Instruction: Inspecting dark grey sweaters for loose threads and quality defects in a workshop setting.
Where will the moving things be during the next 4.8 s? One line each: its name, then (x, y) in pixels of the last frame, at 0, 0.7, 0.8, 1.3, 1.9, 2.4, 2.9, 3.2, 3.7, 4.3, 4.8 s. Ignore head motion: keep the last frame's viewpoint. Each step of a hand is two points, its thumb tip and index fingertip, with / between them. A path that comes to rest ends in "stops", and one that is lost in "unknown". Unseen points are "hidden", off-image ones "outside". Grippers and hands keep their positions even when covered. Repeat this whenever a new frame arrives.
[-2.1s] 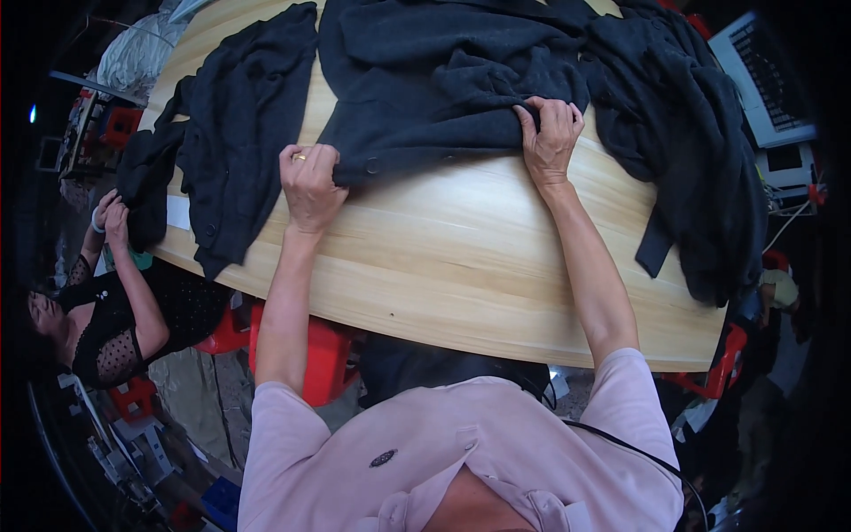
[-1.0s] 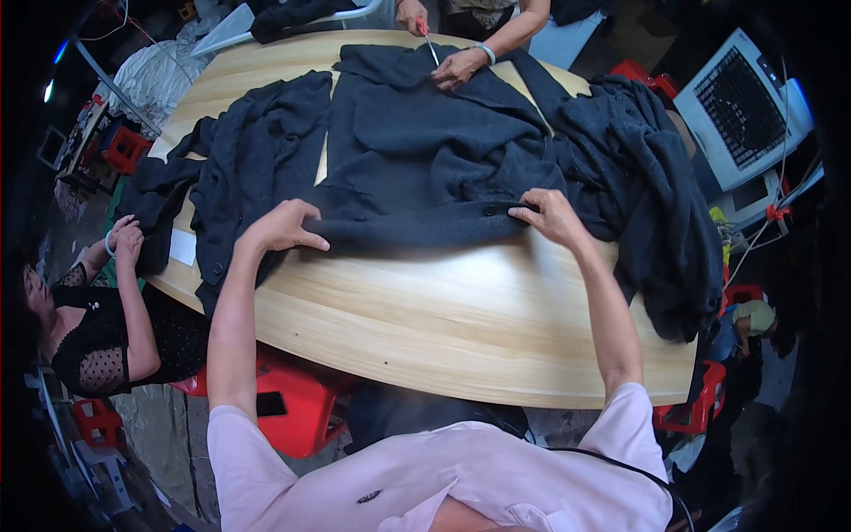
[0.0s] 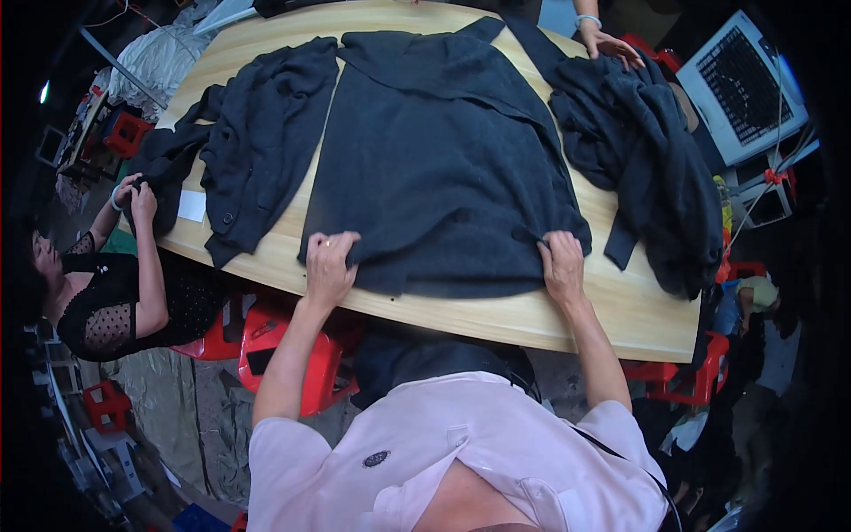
dark grey buttoned cardigan: (439, 173) (451, 235) (451, 235) (455, 235) (446, 237) (456, 237) (473, 240) (469, 244) (479, 241) stops
left hand: (355, 258)/(356, 239) (343, 219)/(333, 204) (354, 214)/(346, 196) (440, 180)/(449, 164) (343, 169)/(367, 144) (354, 232)/(361, 218) (383, 242)/(380, 234) (377, 235)/(374, 232) (374, 238)/(373, 234) (384, 260)/(383, 245) (377, 248)/(377, 240)
right hand: (540, 245)/(544, 243) (534, 210)/(543, 202) (528, 205)/(537, 192) (492, 195)/(501, 167) (567, 215)/(561, 202) (575, 212)/(574, 203) (418, 256)/(415, 238) (396, 255)/(389, 246) (388, 251)/(383, 249) (393, 252)/(394, 252) (390, 248)/(390, 248)

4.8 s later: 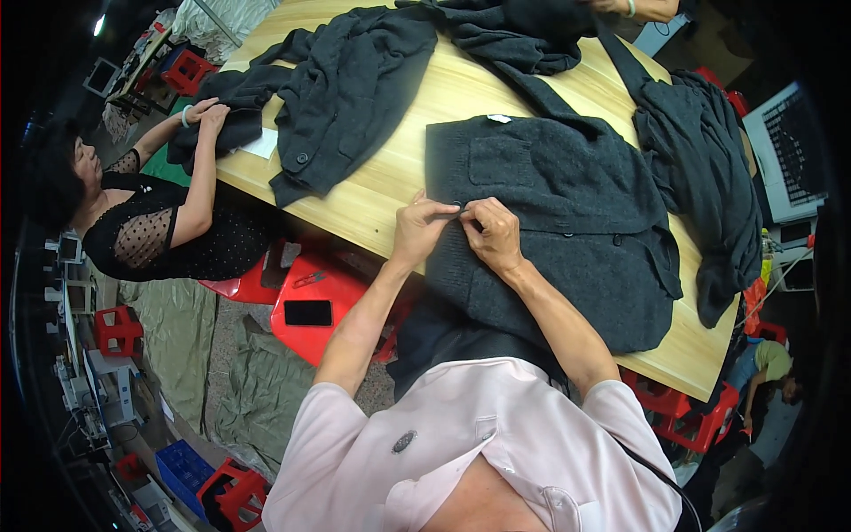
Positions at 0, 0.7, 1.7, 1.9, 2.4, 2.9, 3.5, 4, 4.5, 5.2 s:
dark grey buttoned cardigan: (552, 229) (556, 228) (556, 215) (557, 214) (561, 210) (556, 224) (547, 226) (553, 215) stops
left hand: (453, 214)/(456, 207) (482, 220)/(481, 211) (512, 221)/(511, 217) (509, 219)/(509, 215) (510, 217)/(509, 215) (493, 233)/(492, 225) (483, 231)/(482, 222) (528, 221)/(531, 216) (528, 226)/(529, 220) (530, 228)/(534, 223)
right hand: (467, 217)/(468, 217) (506, 220)/(507, 206) (520, 230)/(519, 227) (516, 229)/(515, 228) (519, 232)/(512, 224) (506, 236)/(510, 235) (540, 244)/(545, 237) (539, 239)/(541, 234) (543, 238)/(546, 235) (543, 237)/(546, 240)

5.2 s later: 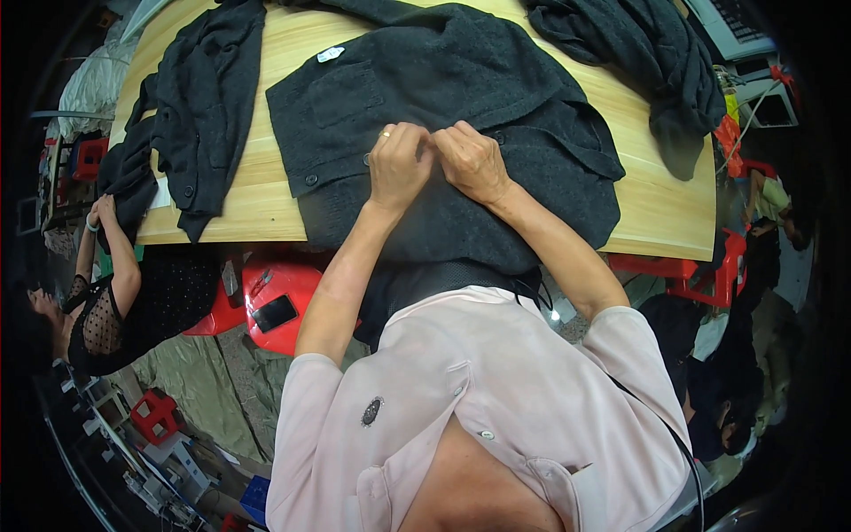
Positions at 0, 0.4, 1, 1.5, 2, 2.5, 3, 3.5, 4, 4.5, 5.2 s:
dark grey buttoned cardigan: (445, 122) (454, 133) (471, 134) (465, 130) (452, 127) (453, 130) (451, 145) (455, 134) (461, 146) (427, 131) (77, 217)
left hand: (425, 143)/(425, 137) (424, 169)/(431, 158) (482, 124)/(489, 109) (492, 125)/(489, 118) (499, 150)/(501, 135) (499, 142)/(500, 134) (517, 150)/(517, 144) (468, 170)/(461, 133) (389, 194)/(365, 185) (304, 303)/(275, 313) (117, 281)/(103, 310)
right hand: (442, 146)/(444, 148) (498, 146)/(505, 137) (503, 146)/(502, 132) (509, 145)/(509, 141) (509, 144)/(513, 145) (516, 145)/(517, 142) (530, 153)/(526, 133) (553, 134)/(571, 121) (526, 115)/(546, 107) (522, 53)/(520, 21) unknown

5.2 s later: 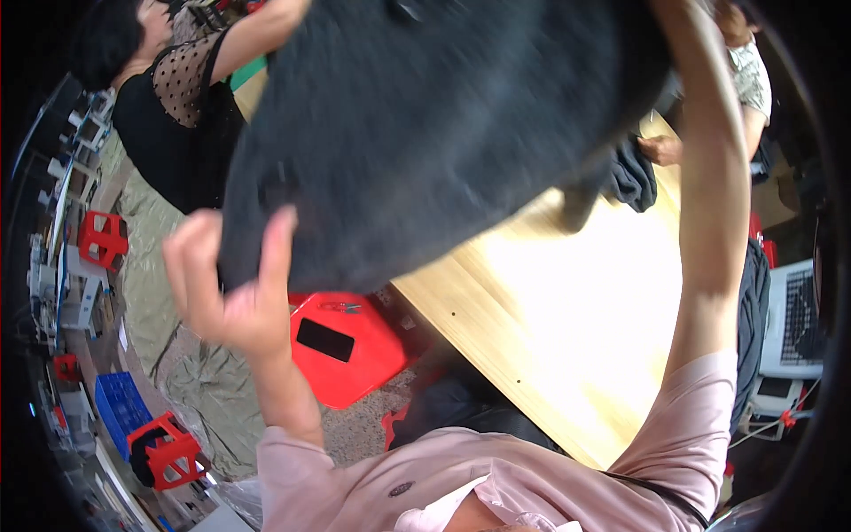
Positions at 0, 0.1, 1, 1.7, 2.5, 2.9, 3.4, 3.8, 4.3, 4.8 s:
dark grey buttoned cardigan: (432, 120) (471, 106) (589, 148) stops
dark grey buttoned cardigan: (628, 173) (628, 173) (628, 173) (647, 156) (641, 155) (640, 154) (649, 181) (659, 258) (648, 425) (660, 468)
left hand: (297, 207)/(242, 214) (319, 139)/(279, 127) (468, 212)/(469, 174) (501, 247)/(506, 224) unknown

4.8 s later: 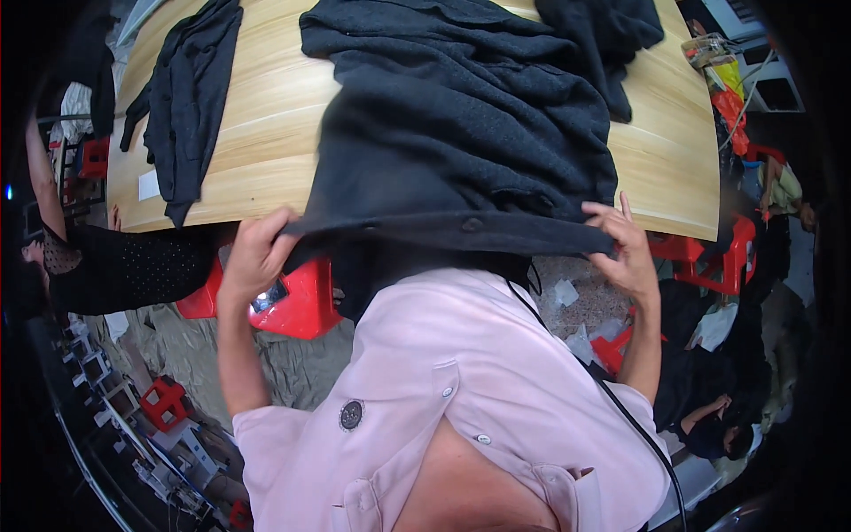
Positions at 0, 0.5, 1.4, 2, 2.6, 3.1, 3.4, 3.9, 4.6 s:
dark grey buttoned cardigan: (465, 133) (442, 113) (431, 110) (441, 118) (446, 130) (430, 122) (442, 110) (418, 109) (432, 105)
left hand: (297, 236)/(295, 230) (334, 123)/(305, 122) (412, 80)/(400, 38) (401, 51)/(418, 21) (395, 72)/(397, 58) (307, 143)/(326, 119) (322, 151)/(343, 119) (325, 140)/(335, 124) (344, 140)/(343, 138)
right hand: (591, 251)/(602, 242) (582, 162)/(609, 168) (511, 44)/(517, 16) (560, 114)/(554, 98) (544, 114)/(542, 98) (547, 107)/(547, 95) (552, 81)/(547, 57) (348, 181)/(337, 170) (353, 154)/(349, 152)

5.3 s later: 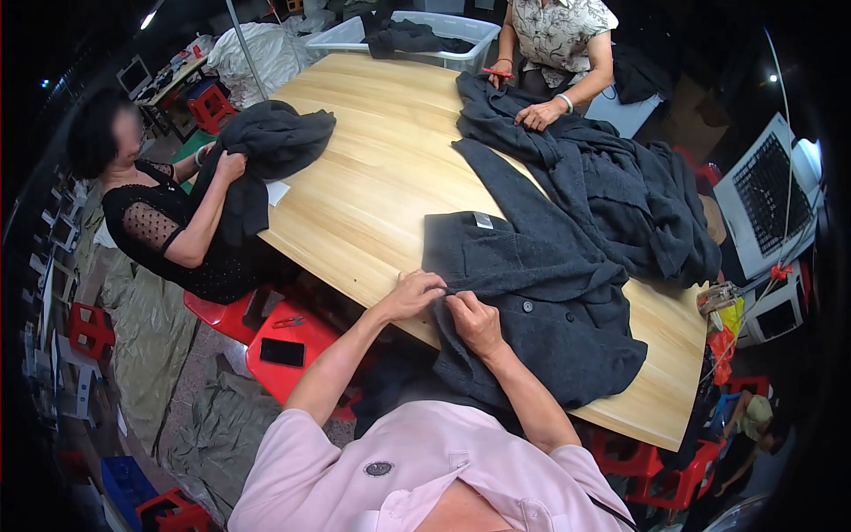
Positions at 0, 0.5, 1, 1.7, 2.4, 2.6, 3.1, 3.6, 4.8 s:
left hand: (442, 294)/(442, 288) (443, 305)/(443, 296) (439, 313)/(436, 302) (439, 318)/(445, 304) (437, 309)/(434, 305) (430, 296)/(427, 297) (424, 281)/(422, 273) (427, 294)/(426, 284) (411, 287)/(432, 265)
right hand: (456, 304)/(453, 300) (454, 306)/(454, 303) (456, 306)/(457, 308) (450, 318)/(452, 313) (452, 309)/(451, 304) (450, 300)/(450, 297) (478, 302)/(481, 295) (528, 290)/(535, 274) (545, 330)/(561, 327)

